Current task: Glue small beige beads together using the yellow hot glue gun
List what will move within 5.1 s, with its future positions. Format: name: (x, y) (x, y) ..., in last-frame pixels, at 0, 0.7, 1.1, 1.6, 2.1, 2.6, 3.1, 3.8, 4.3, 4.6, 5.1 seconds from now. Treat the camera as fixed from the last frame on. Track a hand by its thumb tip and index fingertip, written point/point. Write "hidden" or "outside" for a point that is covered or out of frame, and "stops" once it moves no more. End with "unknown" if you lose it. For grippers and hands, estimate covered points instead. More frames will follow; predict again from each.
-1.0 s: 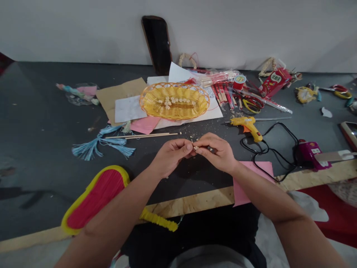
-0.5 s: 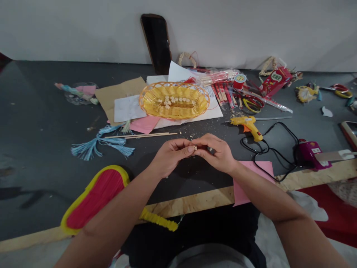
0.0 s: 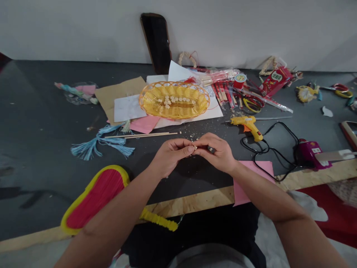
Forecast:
beige bead cluster: (195, 147) (181, 133) (178, 131) (178, 131) (178, 131) (178, 131) (175, 129) (169, 127) (177, 132) (180, 132) (182, 133)
left hand: (197, 149)/(195, 149) (183, 134)/(182, 135) (179, 132)/(176, 135) (180, 133)/(176, 135) (179, 131)/(178, 134) (179, 132)/(179, 134) (176, 130)/(175, 132) (172, 128)/(169, 131) (179, 133)/(177, 135) (182, 134)/(178, 136) (185, 136)/(181, 137)
right hand: (194, 151)/(191, 147) (210, 131)/(206, 129) (213, 127)/(212, 133) (213, 128)/(212, 131) (219, 136)/(219, 143) (210, 144)/(202, 144) (212, 139)/(208, 142) (183, 133)/(181, 133) (207, 136)/(203, 138) (220, 137)/(211, 138) (252, 127)/(256, 126)

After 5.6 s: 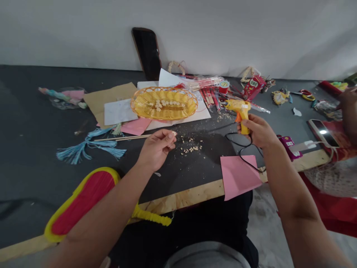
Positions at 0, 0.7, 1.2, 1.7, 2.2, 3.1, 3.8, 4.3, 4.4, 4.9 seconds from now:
yellow hot glue gun: (240, 109) (208, 130) (206, 131) (204, 132) (204, 132) (214, 122) (223, 123) stops
beige bead cluster: (175, 133) (173, 133) (174, 133) (174, 133) (174, 133) (172, 131) (175, 133) (180, 137) (181, 139) (183, 141)
left hand: (178, 136)/(173, 137) (175, 134)/(171, 140) (176, 134)/(172, 140) (176, 134)/(172, 140) (175, 134)/(171, 140) (174, 133)/(169, 136) (178, 135)/(173, 138) (181, 138)/(177, 141) (183, 139)/(179, 142) (185, 142)/(182, 144)
right hand: (240, 121)/(238, 121) (212, 135)/(204, 143) (211, 138)/(203, 146) (209, 140)/(204, 149) (209, 140)/(204, 149) (219, 124)/(210, 134) (206, 139)/(203, 139) (193, 136)/(191, 139) (190, 140)/(187, 143) (188, 143)/(185, 145)

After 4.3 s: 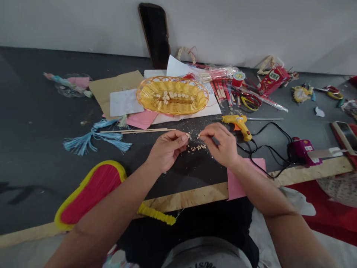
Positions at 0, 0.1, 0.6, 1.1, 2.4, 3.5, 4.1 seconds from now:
beige bead cluster: (188, 136) (189, 137) (191, 140) (192, 141) (195, 147) stops
small beige bead: (199, 136) (196, 140) (193, 142) (194, 142) hidden hidden hidden
left hand: (190, 137)/(185, 139) (192, 138)/(187, 140) (194, 141)/(190, 142) (195, 142)/(191, 144) (198, 147)/(192, 152) (198, 146)/(196, 148) (198, 146)/(195, 147)
right hand: (203, 135)/(200, 138) (199, 139)/(196, 142) (197, 142)/(193, 144) (197, 142)/(194, 144) (196, 149)/(197, 146) (197, 149)/(194, 145) (196, 149)/(194, 145)

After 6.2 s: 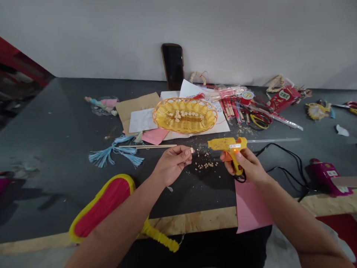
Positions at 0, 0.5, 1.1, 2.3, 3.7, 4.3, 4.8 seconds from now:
yellow hot glue gun: (230, 147) (227, 151) (226, 152) (226, 152) (245, 136) stops
beige bead cluster: (192, 150) (193, 151) (194, 152) (193, 151) (186, 145) (186, 144) (189, 146)
left hand: (193, 153)/(189, 155) (194, 153)/(191, 157) (195, 153)/(192, 156) (194, 152)/(191, 157) (188, 147)/(186, 147) (187, 146)/(186, 147) (191, 149)/(188, 150)
right hand: (236, 153)/(228, 155) (233, 159)/(226, 157) (232, 159)/(226, 160) (231, 160)/(226, 159) (242, 136)/(245, 137) (221, 149)/(217, 149) (209, 167)/(208, 164)

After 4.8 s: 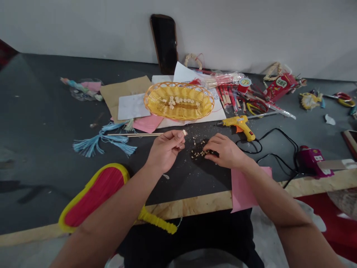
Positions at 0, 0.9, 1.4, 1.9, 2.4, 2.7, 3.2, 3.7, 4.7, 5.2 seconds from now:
beige bead cluster: (185, 132) (193, 140) (194, 140) (194, 142) (198, 146) (199, 148) (200, 150) (201, 157) stops
left hand: (187, 135)/(183, 137) (195, 141)/(190, 145) (195, 143)/(192, 145) (197, 143)/(194, 146) (201, 148)/(197, 151) (201, 149)/(197, 153) (201, 150)/(197, 154) (204, 157)/(196, 162) (204, 157)/(198, 158) (204, 157)/(199, 156)
right hand: (205, 155)/(204, 152) (206, 151)/(204, 152) (210, 149)/(204, 149) (205, 146)/(204, 148) (204, 148)/(202, 149) (203, 149)/(201, 150) (203, 154)/(200, 146) (203, 159)/(199, 155) stops

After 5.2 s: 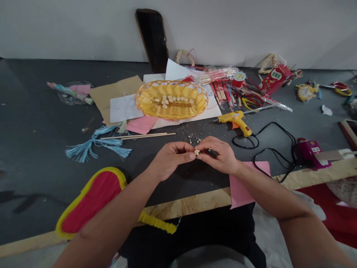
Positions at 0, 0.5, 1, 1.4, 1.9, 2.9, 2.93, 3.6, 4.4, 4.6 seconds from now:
yellow hot glue gun: (235, 120) (235, 120) (235, 120) (235, 119) (256, 103) (218, 133) stops
beige bead cluster: (197, 153) (189, 142) (183, 137) stops
left hand: (199, 156)/(194, 155) (191, 144)/(188, 145) (186, 140)/(181, 144) (185, 142)/(181, 145) (184, 140)/(181, 143) (185, 138)/(182, 143) stops
right hand: (197, 156)/(195, 152) (203, 147)/(199, 138) (228, 123)/(225, 119) (239, 126)/(242, 126) (256, 117)/(252, 116) (224, 138)/(218, 142) (224, 137)/(218, 142) (223, 139)/(219, 141) (224, 140)/(219, 142) (222, 140)/(218, 145)

